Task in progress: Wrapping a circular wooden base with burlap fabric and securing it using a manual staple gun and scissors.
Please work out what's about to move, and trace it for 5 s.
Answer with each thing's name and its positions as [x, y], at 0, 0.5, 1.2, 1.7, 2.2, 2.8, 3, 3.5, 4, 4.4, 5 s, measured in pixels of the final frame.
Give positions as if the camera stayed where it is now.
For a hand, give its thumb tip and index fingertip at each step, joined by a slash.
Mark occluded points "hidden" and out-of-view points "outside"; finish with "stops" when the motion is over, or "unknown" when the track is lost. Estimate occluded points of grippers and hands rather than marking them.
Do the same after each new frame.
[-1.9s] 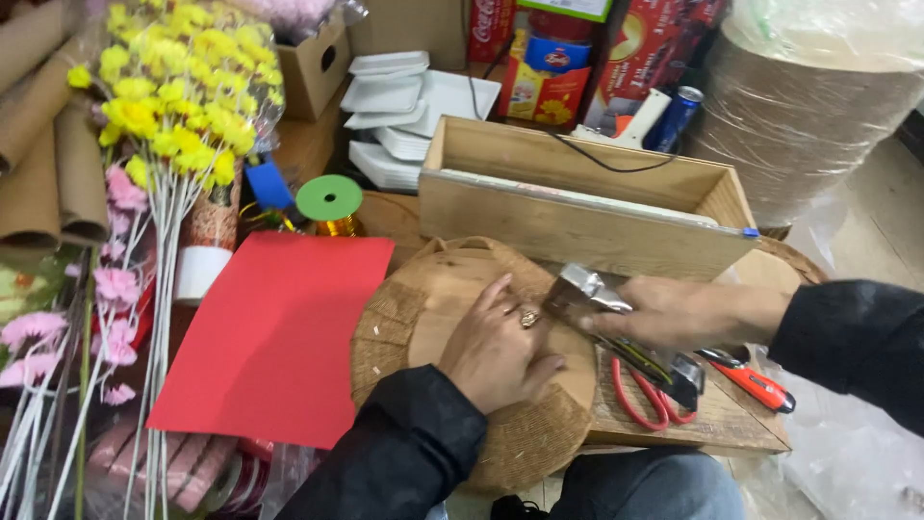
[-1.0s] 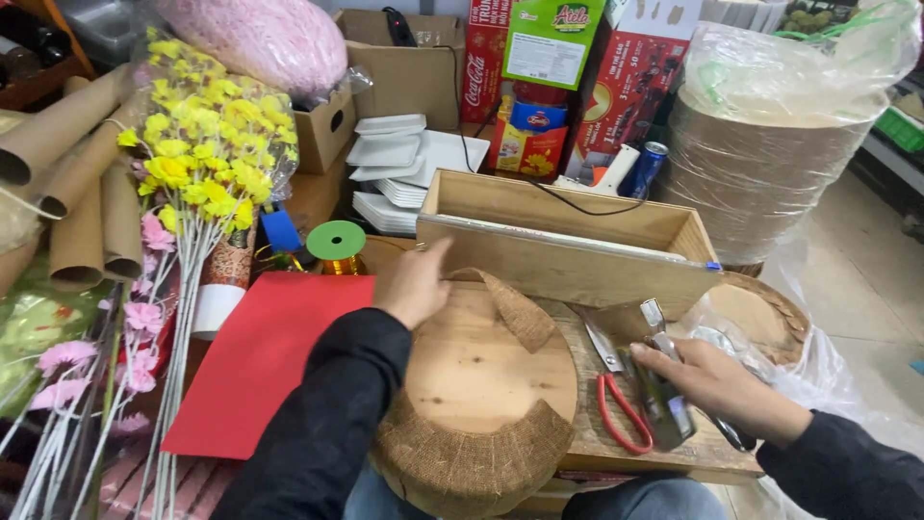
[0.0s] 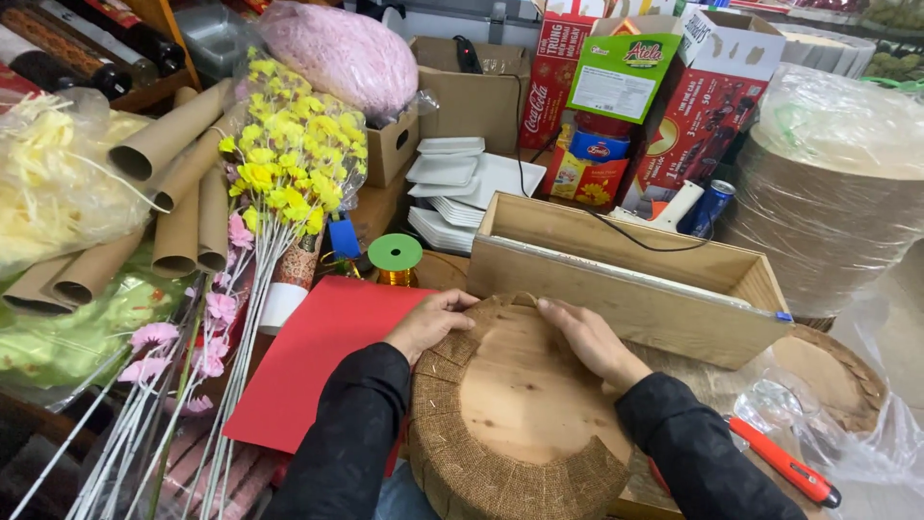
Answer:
metal staple gun: [695, 416] [695, 416] [695, 416] [695, 416] [695, 416] [695, 416] [695, 416] [695, 416] [695, 416] [695, 416] [654, 404]
left hand: [476, 330]/[483, 304] [473, 327]/[484, 300] [469, 326]/[491, 318] [472, 326]/[493, 320] [472, 324]/[487, 305] [475, 326]/[486, 321] [472, 330]/[487, 327] [470, 332]/[486, 338] [469, 329]/[498, 306] [473, 330]/[504, 311] [477, 326]/[500, 317]
right hand: [541, 300]/[535, 304] [533, 319]/[538, 288] [509, 295]/[506, 294] [506, 299]/[499, 285] [502, 311]/[503, 289] [510, 299]/[502, 292] [512, 301]/[502, 293] [507, 312]/[497, 313] [507, 322]/[497, 323] [509, 349]/[497, 337] [631, 454]/[666, 413]

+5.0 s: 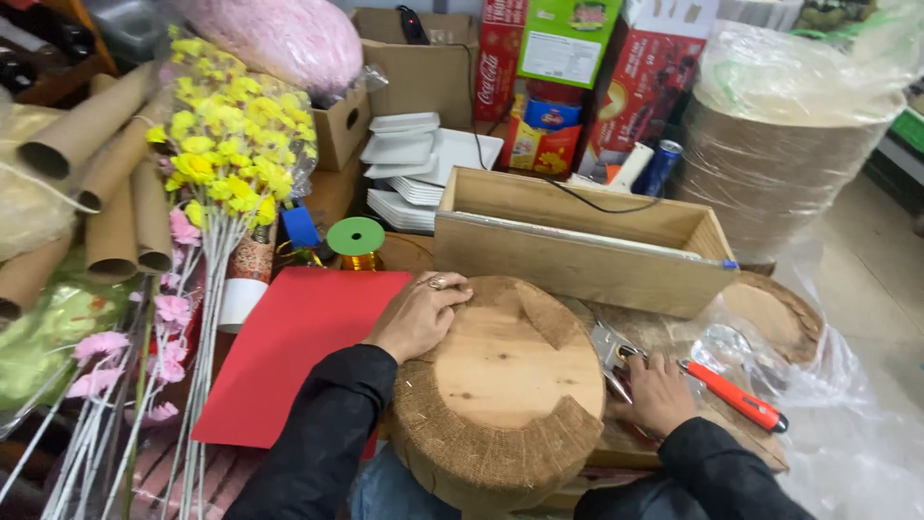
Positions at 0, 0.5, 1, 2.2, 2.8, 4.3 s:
round wooden base wrapped in burlap: [498, 387] [511, 386] [517, 393] [501, 384] [498, 390] [495, 391]
metal staple gun: [624, 361] [562, 315] [499, 328] [661, 396] stops
left hand: [449, 305]/[471, 293] [449, 315]/[468, 309] [449, 315]/[468, 312] [506, 304]/[509, 283] [508, 332]/[521, 304] [509, 330]/[530, 319]
right hand: [606, 410]/[635, 368] [567, 323]/[562, 315] [490, 316]/[509, 318] [598, 325]/[589, 305] [558, 291]/[535, 280] [544, 326]/[532, 296]

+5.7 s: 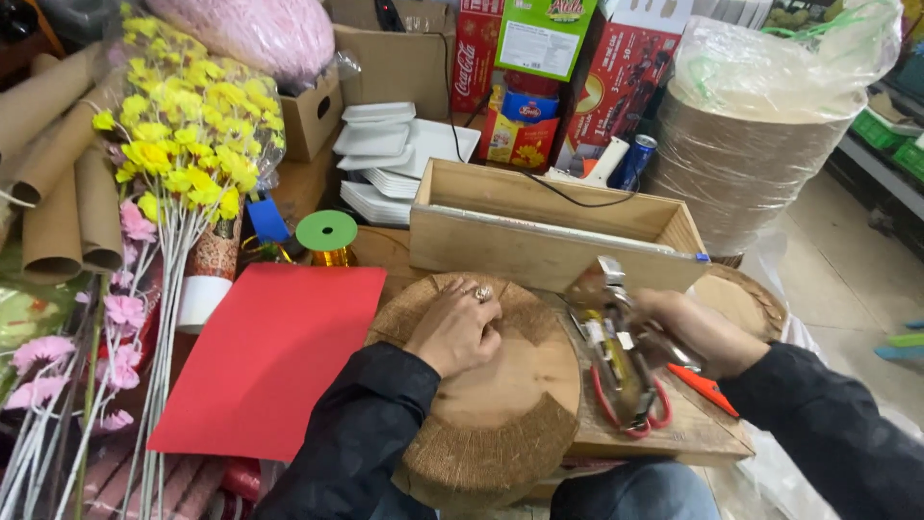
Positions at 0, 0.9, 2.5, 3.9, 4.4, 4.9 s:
round wooden base wrapped in burlap: [476, 383] [472, 393] [425, 414] [425, 414] [425, 414] [477, 400]
metal staple gun: [614, 339] [516, 354] hidden hidden hidden [665, 412]
strip of burlap fabric: hidden hidden outside hidden hidden [505, 487]
left hand: [489, 332]/[492, 324] [490, 327]/[488, 316] outside unknown
right hand: [629, 324]/[630, 325] [491, 328]/[527, 352] [509, 443]/[499, 432] unknown

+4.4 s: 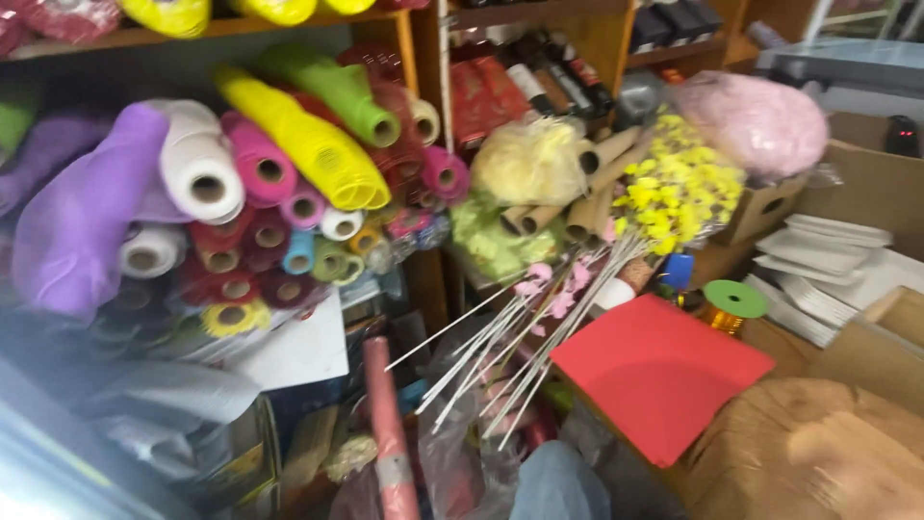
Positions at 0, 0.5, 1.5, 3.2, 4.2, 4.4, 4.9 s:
round wooden base wrapped in burlap: [816, 462] [920, 518] outside stops
left hand: [794, 429]/[741, 372] [800, 468]/[723, 399] outside/[903, 484] outside [922, 422]/[912, 397] [883, 469]/[878, 459] [916, 436]/[877, 433]

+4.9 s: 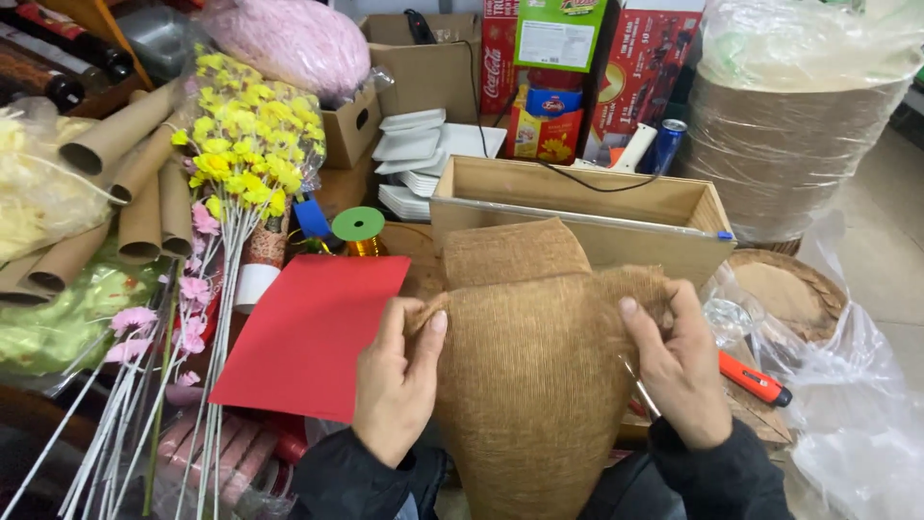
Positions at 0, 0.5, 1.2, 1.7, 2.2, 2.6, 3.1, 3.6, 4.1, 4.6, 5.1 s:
round wooden base wrapped in burlap: [513, 260] [513, 260] [513, 260] [513, 260] [545, 323] [570, 332] [589, 326] [651, 344] stops
metal staple gun: [672, 372] [672, 372] [672, 372] [672, 372] [672, 372] [672, 372] [672, 372] [672, 372] [672, 372] [653, 358] [688, 357]
strip of burlap fabric: [531, 390] [535, 424] [536, 435] [533, 440] [536, 450] [542, 452] [538, 447] [538, 460] [555, 448] stops
left hand: [441, 325]/[429, 331] [443, 353]/[435, 358] [444, 361]/[437, 383] [449, 369]/[445, 364] [441, 380]/[431, 409] [442, 382]/[431, 394] [449, 378]/[446, 352] [595, 396]/[475, 275] [595, 392]/[488, 270] [601, 382]/[495, 265] [601, 381]/[495, 265]
right hand: [631, 307]/[639, 312] [634, 342]/[651, 367] [626, 357]/[656, 352] [630, 364]/[638, 341] [628, 381]/[628, 359] [625, 392]/[625, 370] [615, 387]/[614, 367] [573, 415]/[570, 403] [622, 404]/[621, 364] [600, 416]/[626, 364] [675, 376]/[674, 366]

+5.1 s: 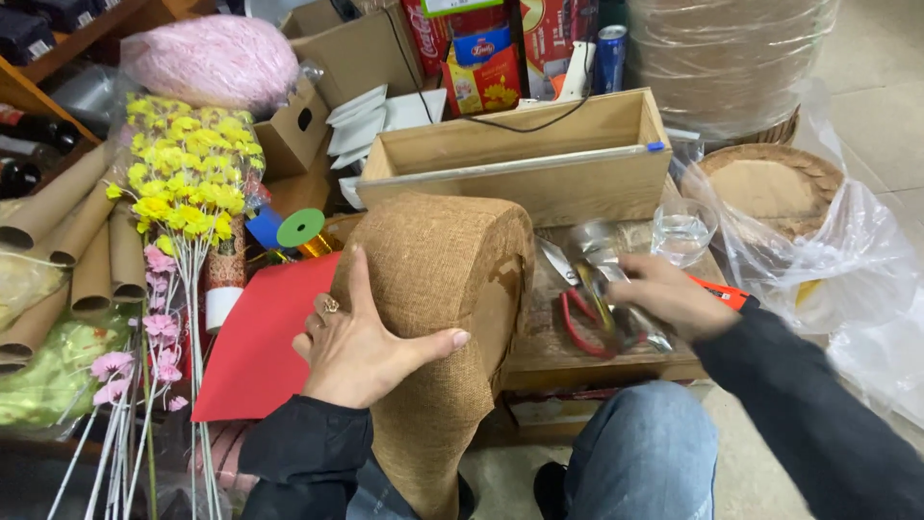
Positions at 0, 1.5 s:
round wooden base wrapped in burlap: [436, 296] [425, 273]
metal staple gun: [614, 286] [492, 346]
left hand: [464, 339]/[352, 246] [451, 342]/[322, 256]
right hand: [595, 310]/[597, 299] [493, 372]/[504, 349]

